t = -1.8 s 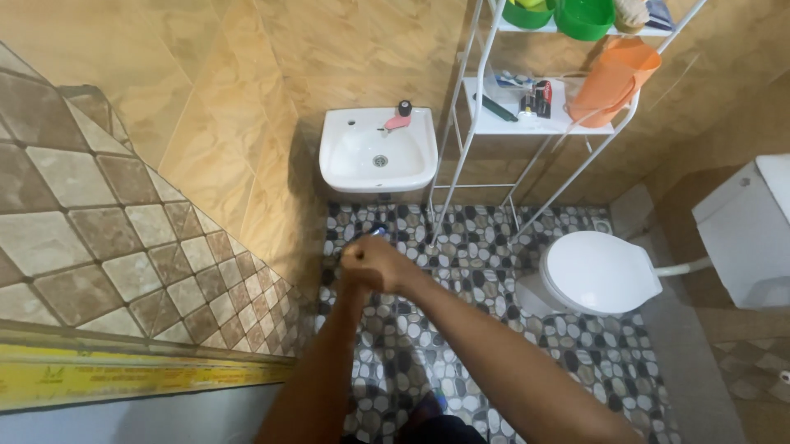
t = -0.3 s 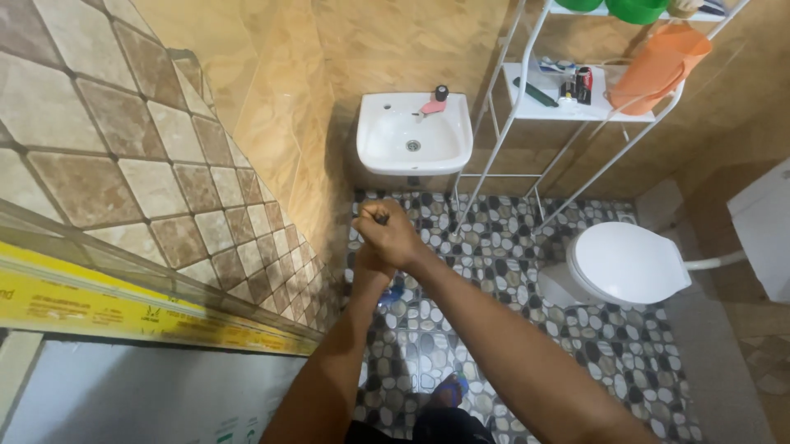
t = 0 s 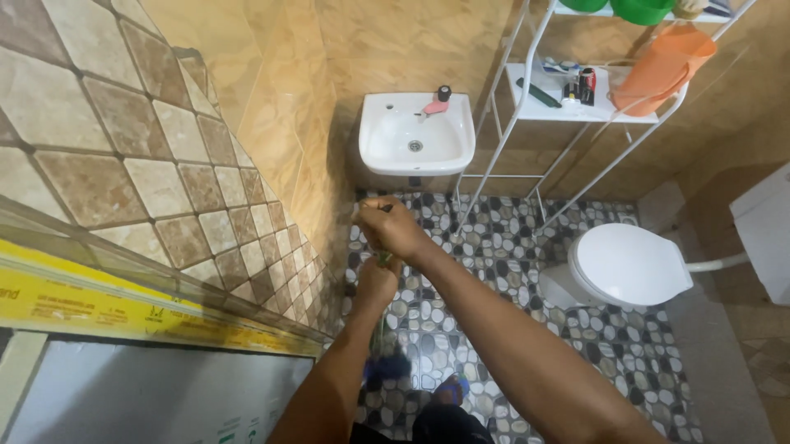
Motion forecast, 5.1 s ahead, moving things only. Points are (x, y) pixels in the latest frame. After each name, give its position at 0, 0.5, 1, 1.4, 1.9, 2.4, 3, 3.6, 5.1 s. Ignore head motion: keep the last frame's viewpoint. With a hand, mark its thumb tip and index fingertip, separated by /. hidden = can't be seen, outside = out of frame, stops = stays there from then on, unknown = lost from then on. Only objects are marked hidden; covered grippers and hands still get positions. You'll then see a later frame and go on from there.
long-handled blue floor brush: (383, 296) (421, 231) (457, 235) (477, 269) (475, 217) (464, 234) (473, 256) (450, 230) (422, 239)
left hand: (398, 256)/(392, 269) (443, 206)/(437, 205) (470, 240)/(467, 230) (492, 224)/(491, 239) (489, 197)/(479, 189) (473, 224)/(471, 222) (485, 227)/(473, 219) (450, 228)/(441, 214) (432, 222)/(424, 214)
right hand: (354, 213)/(371, 229) (419, 177)/(440, 196) (450, 228)/(467, 230) (463, 182)/(470, 193) (475, 136)/(486, 146) (458, 197)/(477, 211) (470, 168)/(476, 189) (446, 184)/(460, 199) (422, 159)/(429, 195)

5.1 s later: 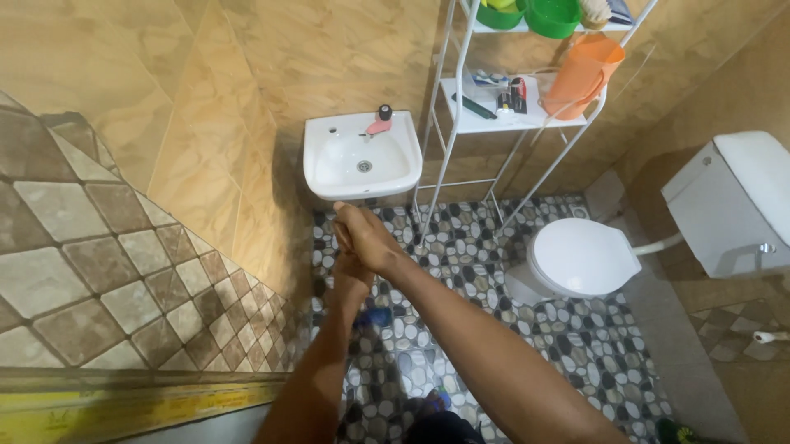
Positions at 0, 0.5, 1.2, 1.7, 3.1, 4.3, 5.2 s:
long-handled blue floor brush: (360, 279) (353, 301) (324, 311) (359, 329) (453, 270) (530, 270) (559, 328)
left hand: (374, 252)/(367, 244) (372, 257)/(369, 256) (342, 278)/(338, 272) (372, 274)/(364, 282) (469, 235)/(464, 239) (557, 241)/(545, 256) (583, 305)/(559, 304)
right hand: (339, 204)/(353, 241) (332, 193)/(339, 236) (279, 263)/(298, 285) (330, 212)/(342, 251) (442, 185)/(447, 207) (564, 180)/(567, 204) (601, 245)/(600, 265)

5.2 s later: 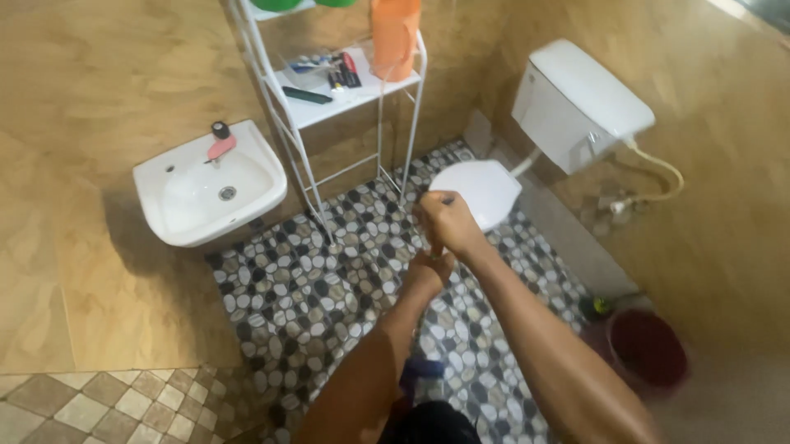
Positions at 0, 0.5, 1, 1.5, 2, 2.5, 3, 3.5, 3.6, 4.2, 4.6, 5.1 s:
long-handled blue floor brush: (428, 286) (405, 283) (401, 365) (393, 352) (372, 353) (339, 389) (305, 330) (297, 425) (293, 435) (241, 381) (250, 423) (221, 433)
left hand: (450, 253)/(435, 259) (441, 267)/(436, 248) (429, 319)/(426, 317) (427, 309)/(424, 310) (396, 317)/(398, 295) (378, 318)/(368, 313) (331, 317)/(327, 298) (320, 341)/(320, 341) (322, 355)/(322, 348) (284, 344)/(268, 335) (277, 353)/(277, 350) (247, 352)/(253, 350)
right hand: (423, 200)/(427, 220) (405, 257)/(423, 276) (393, 305)/(404, 332) (397, 297)/(398, 328) (360, 319)/(365, 340) (338, 280)/(340, 326) (272, 342)/(287, 347) (250, 328)/(260, 356) (248, 334)/(254, 365) (195, 411)/(214, 412) (144, 404)/(168, 395) (114, 388)/(139, 407)

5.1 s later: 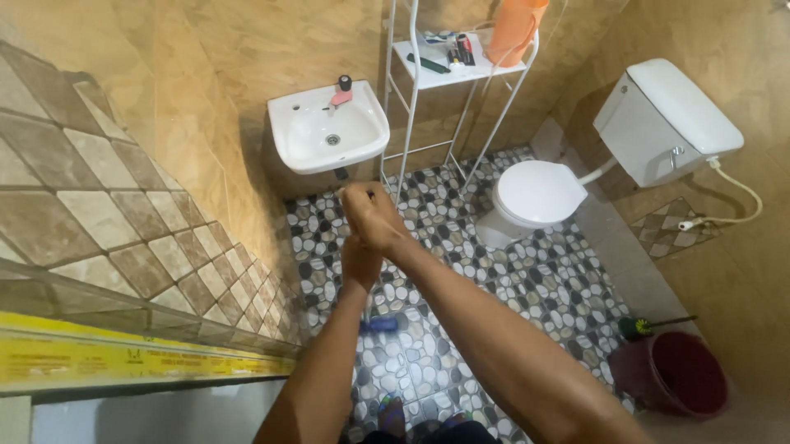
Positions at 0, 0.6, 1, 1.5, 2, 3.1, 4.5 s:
long-handled blue floor brush: (368, 271) (345, 273) (378, 312) (481, 274) (503, 304) (603, 266) (707, 239)
left hand: (378, 233)/(379, 236) (358, 244)/(346, 243) (392, 251)/(389, 265) (498, 252)/(492, 256) (527, 303)/(522, 292) (609, 281)/(606, 272) (698, 264)/(692, 256)
right hand: (345, 191)/(350, 214) (315, 233)/(330, 245) (359, 205)/(368, 233) (497, 206)/(493, 228) (539, 266)/(541, 289) (653, 257)/(642, 273) (768, 216)/(758, 230)

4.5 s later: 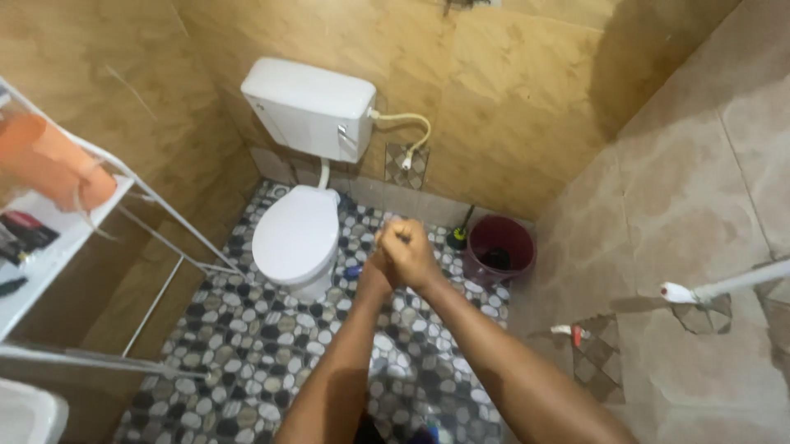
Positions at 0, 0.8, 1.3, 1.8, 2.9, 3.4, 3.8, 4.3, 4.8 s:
long-handled blue floor brush: (383, 257) (345, 246) (336, 151) (353, 140) (383, 108) (387, 117) (398, 101) (405, 103) (408, 144)
left hand: (406, 257)/(400, 248) (371, 226)/(363, 235) (359, 159)/(356, 156) (369, 136)/(366, 144) (396, 108)/(392, 116) (402, 112)/(399, 115) (415, 96)/(414, 107) (430, 101)/(427, 100) (426, 134)/(424, 140)
right hand: (383, 237)/(389, 253) (321, 159)/(328, 179) (324, 92)/(328, 128) (353, 89)/(359, 105) (371, 53)/(379, 71) (378, 64)/(378, 71) (400, 23)/(403, 39) (408, 64)/(407, 77) (412, 67)/(409, 75)

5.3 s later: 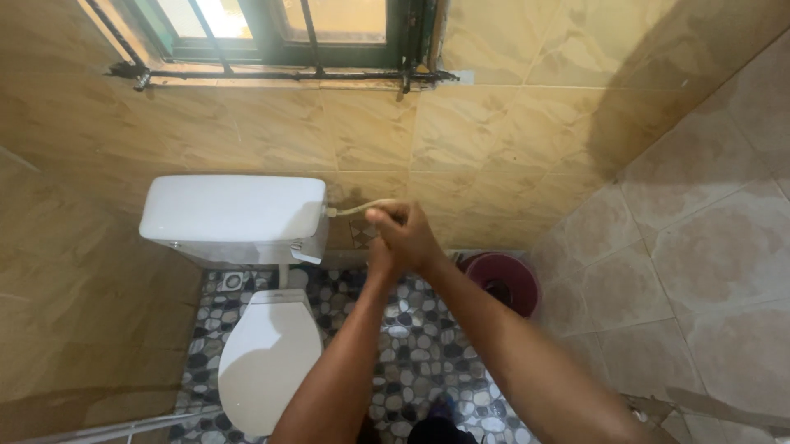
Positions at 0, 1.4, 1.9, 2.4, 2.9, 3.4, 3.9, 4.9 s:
long-handled blue floor brush: (393, 237) (365, 320) (375, 380) (351, 352) (393, 443) (374, 410) outside outside
left hand: (412, 234)/(407, 233) (358, 279)/(358, 265) (372, 313)/(372, 315) (374, 319)/(364, 310) (397, 374)/(392, 376) (390, 357)/(382, 355) (378, 393)/(376, 392) (427, 421)/(426, 411)
right hand: (370, 213)/(372, 229) (313, 300)/(338, 304) (299, 314)/(324, 332) (334, 344)/(357, 362) (333, 381)/(355, 405) (346, 384)/(374, 416) (322, 418)/outside outside

